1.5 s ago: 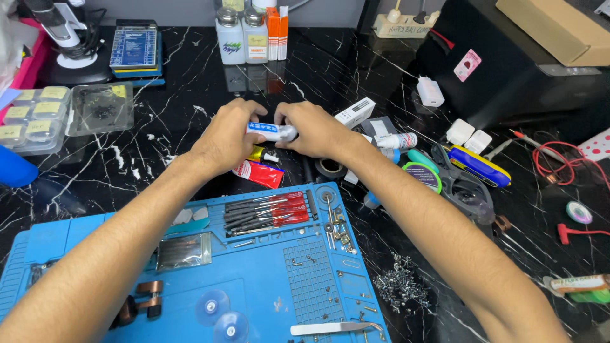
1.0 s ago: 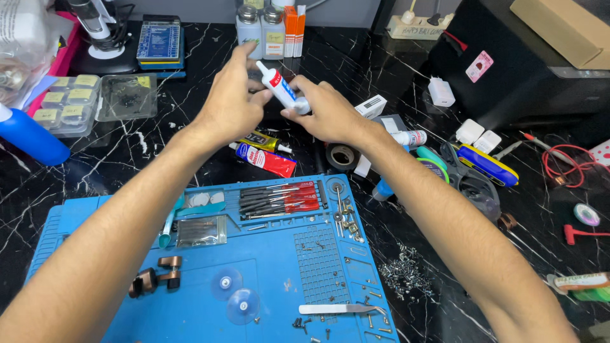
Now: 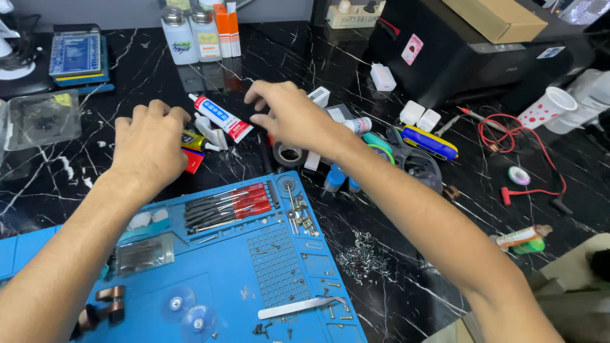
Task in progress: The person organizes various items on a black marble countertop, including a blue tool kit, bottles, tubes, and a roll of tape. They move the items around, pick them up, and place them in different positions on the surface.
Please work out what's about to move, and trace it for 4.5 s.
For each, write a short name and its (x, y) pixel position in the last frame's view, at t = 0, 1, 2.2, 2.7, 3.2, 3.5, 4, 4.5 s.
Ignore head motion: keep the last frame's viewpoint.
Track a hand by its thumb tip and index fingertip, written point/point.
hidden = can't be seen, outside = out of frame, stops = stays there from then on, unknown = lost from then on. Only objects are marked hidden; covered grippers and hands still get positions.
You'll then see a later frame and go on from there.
round jar with green lid: (381, 154) (366, 158) (311, 163) (267, 88) (231, 77) (228, 77) (222, 79) (212, 78)
left hand: (176, 144)/(183, 123) (368, 193)/(355, 134) (330, 203)/(293, 173) (172, 223)/(158, 184) (135, 206)/(128, 176) (120, 205)/(126, 181) (157, 132)/(148, 106) (221, 96)/(201, 66)
right hand: (256, 116)/(248, 98) (364, 183)/(364, 131) (309, 199)/(315, 130) (247, 120)/(260, 67) (223, 95)/(228, 51) (229, 99)/(240, 66) (221, 100)/(230, 72) (224, 101)/(224, 74)

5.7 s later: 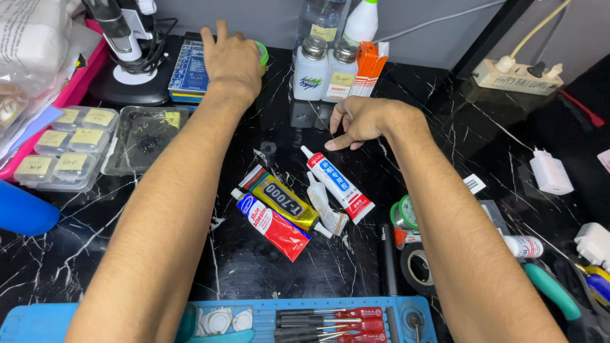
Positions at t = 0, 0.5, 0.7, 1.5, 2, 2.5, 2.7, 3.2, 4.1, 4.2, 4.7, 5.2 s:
small white dropper bottle: (522, 247) (522, 247) (522, 247) (522, 247) (522, 247) (522, 247) (522, 247) (522, 247) (522, 247) (522, 247) (522, 247) (535, 239)
left hand: (257, 76)/(245, 57) (229, 78)/(249, 56) (232, 80)/(251, 53) (226, 97)/(213, 42) (223, 102)/(209, 38) (429, 185)/(416, 123) (551, 282)/(554, 220) outside/(563, 309) outside/(599, 334) outside (490, 224)/(494, 194) (501, 224)/(492, 204)
right hand: (327, 149)/(332, 135) (324, 147)/(330, 133) (324, 148)/(329, 134) (324, 148)/(329, 134) (321, 146)/(329, 133) (483, 223)/(457, 196) (589, 331)/(581, 295) outside outside outside outside outside

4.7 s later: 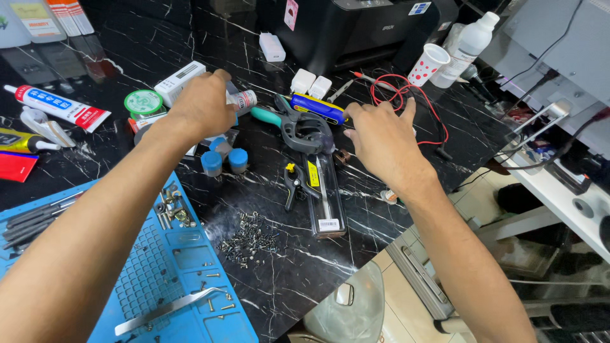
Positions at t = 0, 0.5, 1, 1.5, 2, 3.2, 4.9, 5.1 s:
small white dropper bottle: (243, 100) (249, 98) (293, 117) (251, 145) (60, 171) outside outside outside
left hand: (229, 103)/(225, 80) (243, 102)/(234, 90) (302, 130)/(299, 105) (266, 150)/(266, 135) (118, 176)/(112, 143) outside unknown
right hand: (354, 138)/(351, 116) (348, 142)/(346, 123) (298, 140)/(299, 102) (259, 176)/(260, 132) (132, 198)/(132, 135) outside outside/(1, 196) (136, 211)/(143, 186)

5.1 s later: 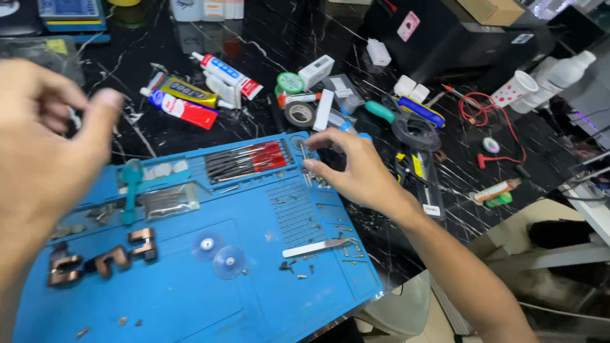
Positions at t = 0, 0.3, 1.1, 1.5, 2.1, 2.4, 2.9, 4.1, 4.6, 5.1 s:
black tape roll: (300, 113) (300, 113) (322, 102) (339, 126) (319, 143) (275, 139) (72, 61) outside outside outside
left hand: (153, 108)/(128, 111) (307, 190)/(293, 166) (314, 101)/(316, 105) (325, 121)/(333, 133) (305, 145)/(301, 131) (256, 136)/(257, 114) outside outside outside (139, 22)/outside
right hand: (304, 161)/(304, 144) (351, 171)/(351, 159) (347, 120)/(358, 99) (345, 121)/(342, 104) (330, 143)/(336, 116) (289, 138)/(284, 111) (119, 60)/(123, 57) outside (61, 61)/(66, 53) (202, 87)/(201, 54)

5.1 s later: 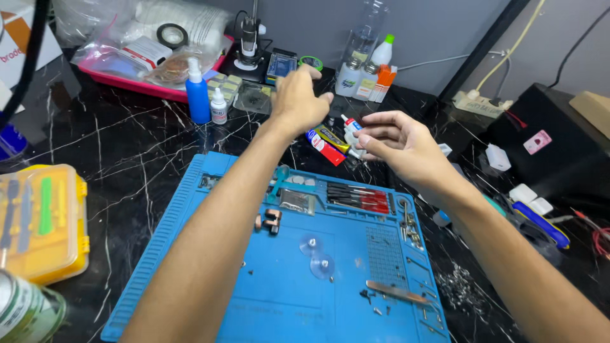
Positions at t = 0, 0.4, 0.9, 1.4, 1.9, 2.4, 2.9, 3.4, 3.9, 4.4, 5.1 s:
blue and yellow rotary tool: (540, 226) (540, 226) (540, 226) (523, 218) (538, 212) (531, 195) (504, 225) (497, 230) (462, 230) (367, 175) (288, 125)
left hand: (328, 93)/(317, 75) (374, 144)/(371, 125) (488, 228)/(507, 216) (499, 220)/(507, 203) (512, 202)/(512, 178) (539, 190)/(515, 175) (501, 220)/(514, 202) (483, 222)/(494, 204) (454, 220)/(451, 203) (363, 146)/(355, 156) (281, 164)/(275, 134)
right hand: (358, 140)/(363, 120) (413, 179)/(415, 156) (511, 242)/(521, 217) (529, 232)/(533, 217) (539, 223)/(553, 211) (535, 211)/(532, 198) (471, 246)/(497, 220) (464, 245)/(495, 223) (453, 256)/(466, 216) (360, 171)/(369, 147) (282, 126)/(284, 112)

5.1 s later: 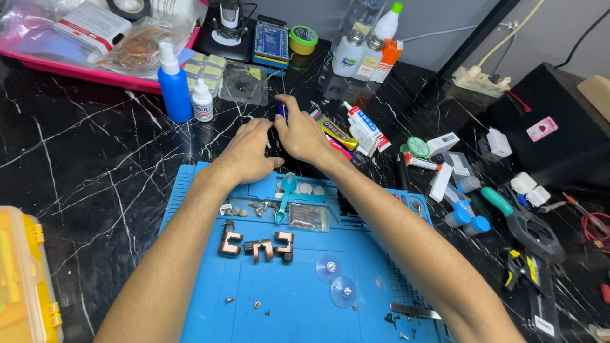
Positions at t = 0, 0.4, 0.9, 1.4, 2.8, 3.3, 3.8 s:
right hand: (277, 114)/(277, 96) (271, 110)/(275, 93) (269, 116)/(273, 96) (268, 117)/(272, 96) (444, 226)/(446, 212) (458, 225)/(454, 214) (464, 219)/(463, 206)

